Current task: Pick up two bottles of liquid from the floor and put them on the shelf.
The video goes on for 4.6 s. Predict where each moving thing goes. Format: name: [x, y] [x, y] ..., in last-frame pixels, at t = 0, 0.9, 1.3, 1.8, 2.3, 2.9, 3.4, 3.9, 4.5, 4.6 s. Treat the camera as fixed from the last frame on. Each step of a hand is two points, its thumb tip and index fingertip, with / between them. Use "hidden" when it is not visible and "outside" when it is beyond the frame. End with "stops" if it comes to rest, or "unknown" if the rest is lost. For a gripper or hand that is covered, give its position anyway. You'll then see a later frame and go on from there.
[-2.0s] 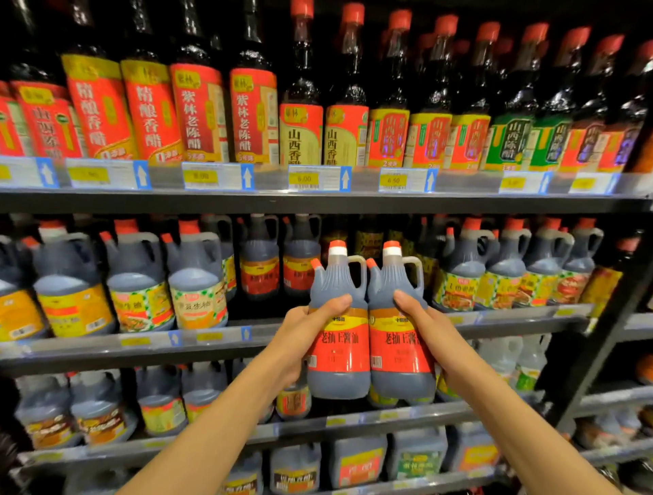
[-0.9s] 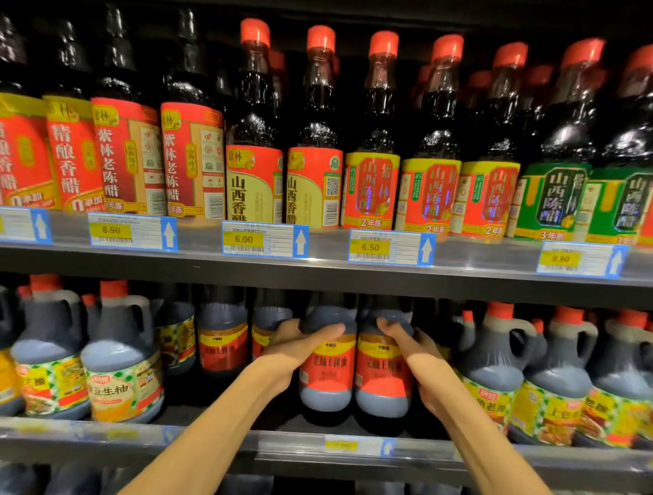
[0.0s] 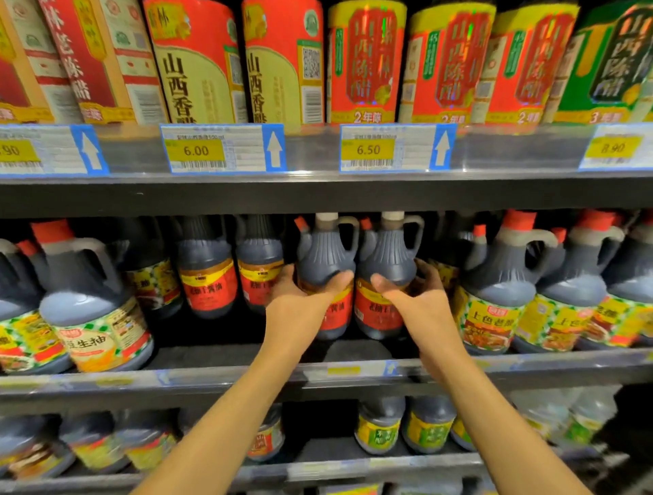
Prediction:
red-label soy sauce jug: [325, 281] [325, 263] [325, 260] [324, 255] [323, 254] [324, 253] [330, 266] stops
red-label soy sauce jug: [385, 280] [377, 262] [375, 257] [374, 253] [378, 251] [379, 250] [381, 258] [391, 257] stops
left hand: [347, 275]/[312, 263] [341, 244]/[313, 244] [348, 247]/[307, 245] [349, 269]/[313, 266] [344, 269]/[312, 267] [343, 269]/[311, 267] [319, 301]/[301, 283] [220, 391]/[215, 323] outside outside
right hand: [374, 278]/[402, 257] [364, 249]/[387, 242] [362, 248]/[380, 246] [358, 279]/[383, 258] [361, 276]/[383, 256] [361, 279]/[381, 258] [367, 286]/[395, 270] [307, 398]/[362, 332] outside outside

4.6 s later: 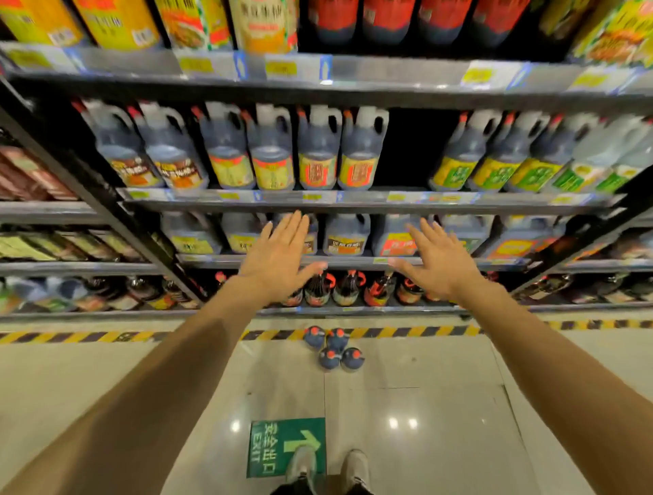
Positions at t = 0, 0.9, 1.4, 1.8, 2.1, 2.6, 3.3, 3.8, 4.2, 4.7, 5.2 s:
red-label soy sauce jug: [330, 358] [330, 358] [328, 367] [318, 384] [317, 383] [316, 377] [319, 367] [318, 357] [325, 347] [338, 294] [347, 209]
red-label soy sauce jug: [352, 358] [352, 358] [349, 366] [342, 385] [343, 385] [345, 381] [341, 369] [344, 357] [363, 352] [414, 304] [476, 233]
left hand: [325, 260]/[304, 214] [332, 362]/[330, 339] [334, 364]/[328, 359] [322, 382]/[318, 377] [318, 391]/[315, 370] [322, 384]/[318, 365] [325, 367]/[322, 357] [324, 354]/[323, 343] [331, 341]/[334, 332] [349, 269]/[349, 263] [386, 140]/[384, 135]
right hand: [393, 259]/[409, 222] [348, 359]/[356, 342] [351, 362]/[354, 359] [343, 380]/[346, 375] [343, 388]/[347, 377] [342, 386]/[345, 370] [338, 367]/[339, 357] [343, 355]/[342, 346] [361, 347]/[360, 338] [409, 290]/[413, 271] [496, 181]/[487, 166]

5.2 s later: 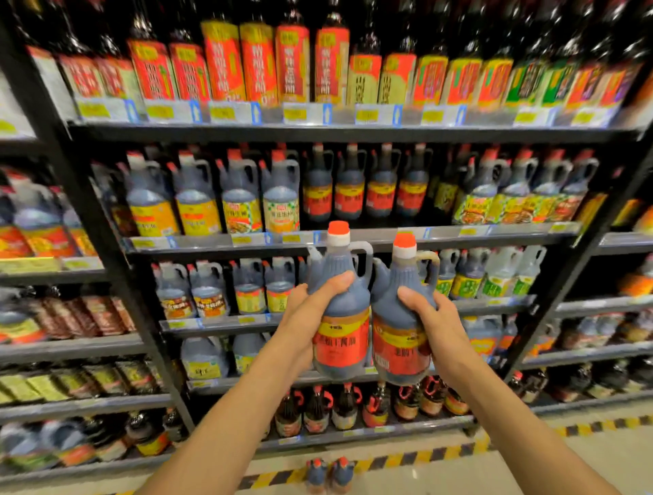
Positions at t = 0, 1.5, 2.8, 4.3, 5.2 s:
red-label soy sauce jug: [339, 309] [336, 194] [328, 199] [322, 197] [322, 196]
red-label soy sauce jug: [401, 317] [371, 192] [361, 196] stops
left hand: [351, 280]/[350, 278] [341, 164]/[340, 175] [335, 182]/[318, 186] [339, 202]/[311, 203] [340, 203]/[313, 205]
right hand: [397, 292]/[395, 287] [364, 163]/[360, 174] [360, 185]/[360, 179] [350, 194]/[366, 198] [349, 193]/[366, 194]

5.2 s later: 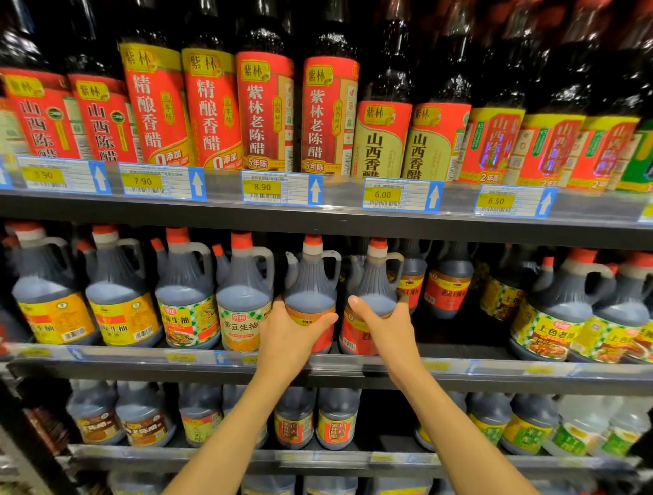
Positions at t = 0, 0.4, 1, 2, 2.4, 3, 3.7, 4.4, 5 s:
left hand: [336, 313]/[297, 307] [337, 315]/[301, 312] [295, 421]/[282, 353] outside outside outside outside outside outside
right hand: [351, 299]/[380, 295] [355, 308]/[376, 305] [365, 416]/[392, 366] outside outside outside outside outside outside

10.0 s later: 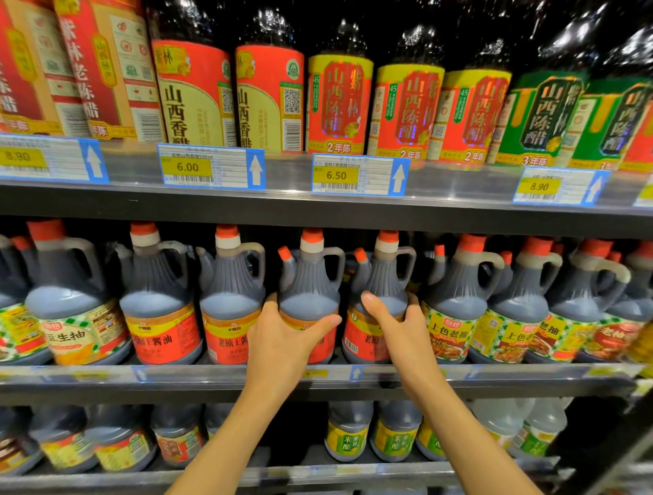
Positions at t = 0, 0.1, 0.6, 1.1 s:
left hand: [338, 313]/[288, 293] [337, 313]/[292, 298] [339, 315]/[299, 307] [338, 316]/[300, 305]
right hand: [365, 292]/[389, 282] [366, 293]/[388, 282] [370, 297]/[388, 296] [369, 297]/[390, 295]

